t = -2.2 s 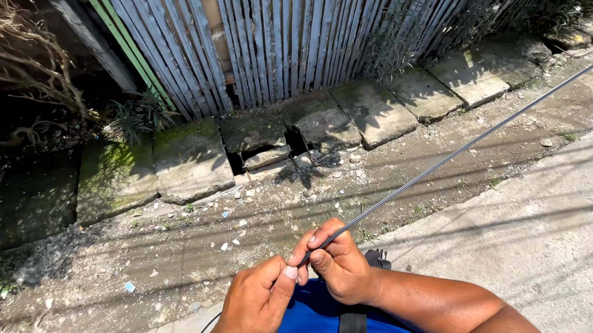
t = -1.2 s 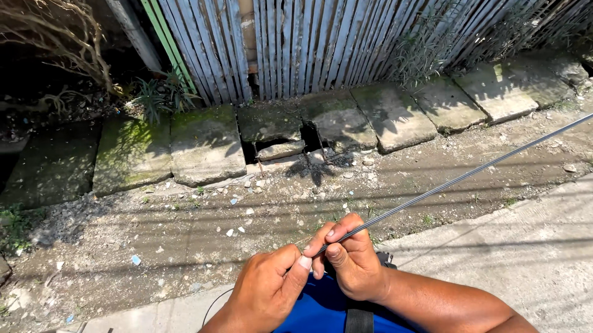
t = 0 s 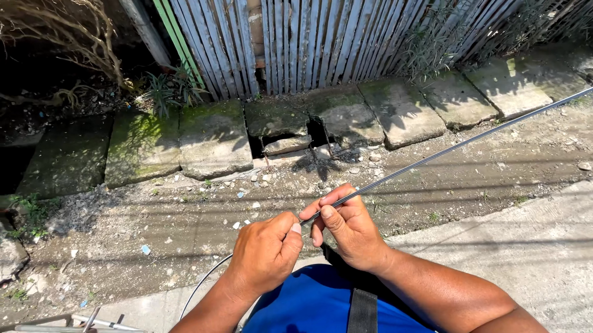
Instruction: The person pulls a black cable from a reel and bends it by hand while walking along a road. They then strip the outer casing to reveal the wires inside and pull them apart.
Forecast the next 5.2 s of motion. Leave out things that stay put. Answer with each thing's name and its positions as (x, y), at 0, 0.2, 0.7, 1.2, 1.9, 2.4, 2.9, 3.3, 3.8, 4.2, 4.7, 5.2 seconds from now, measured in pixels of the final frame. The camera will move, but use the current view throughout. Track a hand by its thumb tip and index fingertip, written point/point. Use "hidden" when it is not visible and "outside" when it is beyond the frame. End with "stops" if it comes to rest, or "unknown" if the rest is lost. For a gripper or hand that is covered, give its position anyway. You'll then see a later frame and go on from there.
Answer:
black cable: (357, 192) (356, 193) (352, 210) (361, 226) (364, 228) (362, 228) (357, 228) (358, 225) (354, 223) (347, 225) (356, 233) (354, 250)
left hand: (297, 226)/(287, 237) (302, 222)/(289, 237) (311, 230)/(298, 248) (327, 246)/(314, 261) (323, 250)/(308, 271) (320, 248)/(308, 271) (319, 249)/(309, 266) (318, 246)/(307, 266) (316, 243)/(304, 263) (311, 245)/(299, 264) (321, 251)/(307, 269) (326, 259)/(309, 280)
right hand: (327, 211)/(325, 204) (327, 210)/(326, 203) (335, 226)/(336, 212) (346, 236)/(347, 224) (340, 244)/(341, 234) (338, 244)/(339, 234) (337, 242)/(337, 231) (335, 241)/(336, 230) (333, 239)/(333, 228) (328, 239)/(327, 230) (340, 247)/(338, 238) (363, 249)/(358, 241)

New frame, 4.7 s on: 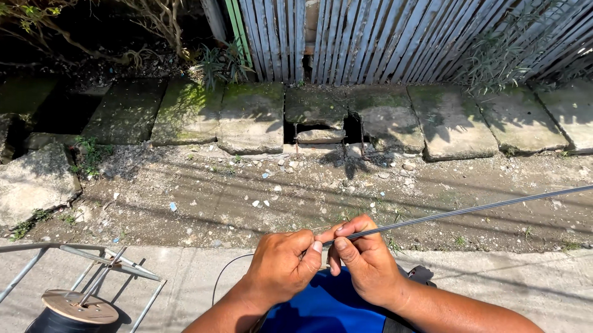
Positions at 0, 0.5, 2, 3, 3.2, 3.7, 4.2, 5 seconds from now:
black cable: (361, 234) (354, 249) (388, 249) (365, 249) (369, 252) (374, 253) (366, 251) (348, 216)
left hand: (321, 242)/(304, 257) (323, 251)/(302, 267) (357, 254)/(347, 271) (350, 254)/(336, 266) (354, 255)/(340, 267) (360, 257)/(347, 269) (353, 253)/(334, 269) (339, 214)/(330, 229)
right hand: (343, 244)/(343, 235) (365, 252)/(361, 242) (369, 253)/(361, 233) (382, 237)/(379, 227) (385, 239)/(382, 230) (388, 242)/(385, 234) (381, 240)/(376, 233) (363, 209)/(351, 211)

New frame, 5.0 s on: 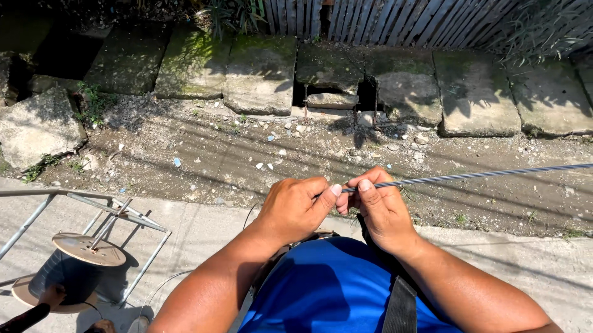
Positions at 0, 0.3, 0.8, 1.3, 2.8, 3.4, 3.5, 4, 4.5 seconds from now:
black cable: (350, 190) (343, 153) (338, 82) outside outside outside outside outside outside
left hand: (340, 188)/(330, 202) (333, 148)/(322, 165) (326, 75)/(312, 92) outside/(318, 3) outside outside outside outside outside
right hand: (366, 184)/(353, 184) (360, 149)/(347, 153) (353, 77)/(343, 86) outside outside outside outside outside outside

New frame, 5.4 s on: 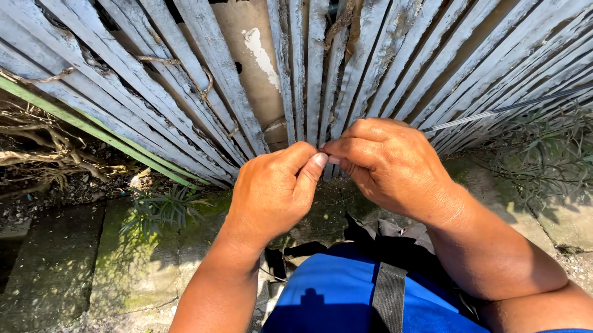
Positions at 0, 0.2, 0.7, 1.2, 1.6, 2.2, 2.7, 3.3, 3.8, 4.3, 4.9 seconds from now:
black cable: (326, 154) (326, 158) (305, 194) (294, 199) (315, 178) (375, 173) (384, 166) (409, 181) (492, 190) (429, 203) (528, 171)
left hand: (323, 156)/(313, 163) (322, 161)/(314, 166) (302, 194)/(299, 194) (288, 200)/(283, 201) (301, 186)/(300, 183) (330, 189)/(331, 187) (343, 179)/(341, 175) (404, 186)/(389, 186) (392, 209)/(383, 211) (405, 208)/(391, 214) (395, 199)/(388, 201)
right hand: (338, 164)/(327, 148) (338, 168)/(326, 152) (319, 202)/(306, 187) (310, 210)/(295, 191) (347, 182)/(332, 170) (427, 164)/(419, 154) (426, 162)/(423, 155) (415, 189)/(413, 179) (404, 214)/(406, 208) (448, 202)/(449, 191) (430, 200)/(433, 196)

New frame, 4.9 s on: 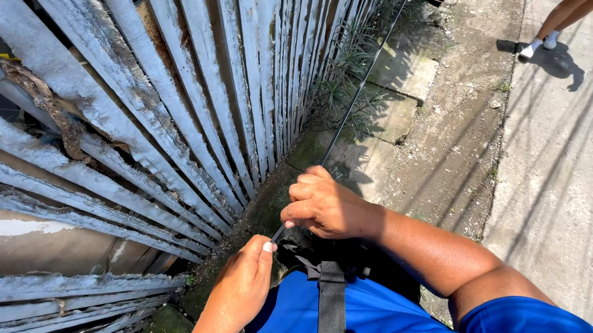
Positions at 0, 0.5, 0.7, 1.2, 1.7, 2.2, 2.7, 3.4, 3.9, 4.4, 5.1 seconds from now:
black cable: (328, 153) (334, 156) (330, 165) (332, 161) (325, 165) (329, 161) (331, 164) (333, 165) stops
left hand: (269, 245)/(268, 248) (288, 231)/(286, 238) (285, 241)/(286, 245) (288, 239)/(289, 245) (283, 243)/(284, 248) (287, 239)/(286, 249) (288, 242)/(288, 249) (290, 243)/(289, 253) stops
right hand: (289, 228)/(288, 223) (294, 228)/(294, 225) (292, 240)/(291, 235) (293, 238)/(292, 232) (288, 242)/(287, 236) (290, 238)/(290, 232) (293, 242)/(291, 234) (294, 242)/(294, 236) stops

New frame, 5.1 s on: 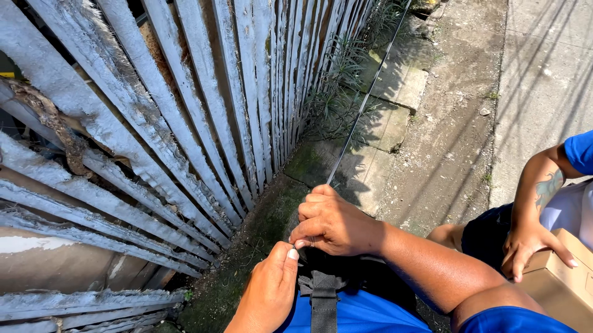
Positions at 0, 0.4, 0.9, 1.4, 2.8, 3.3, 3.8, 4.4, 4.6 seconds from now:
black cable: (334, 172) (333, 157) (310, 160) (264, 216) outside outside outside outside outside
left hand: (294, 251)/(292, 259) (291, 238)/(291, 245) (270, 245)/(266, 252) (226, 296)/(229, 301) outside outside outside outside outside
right hand: (298, 251)/(298, 244) (294, 236)/(292, 229) (280, 238)/(273, 232) (251, 280)/(229, 283) outside outside outside outside outside

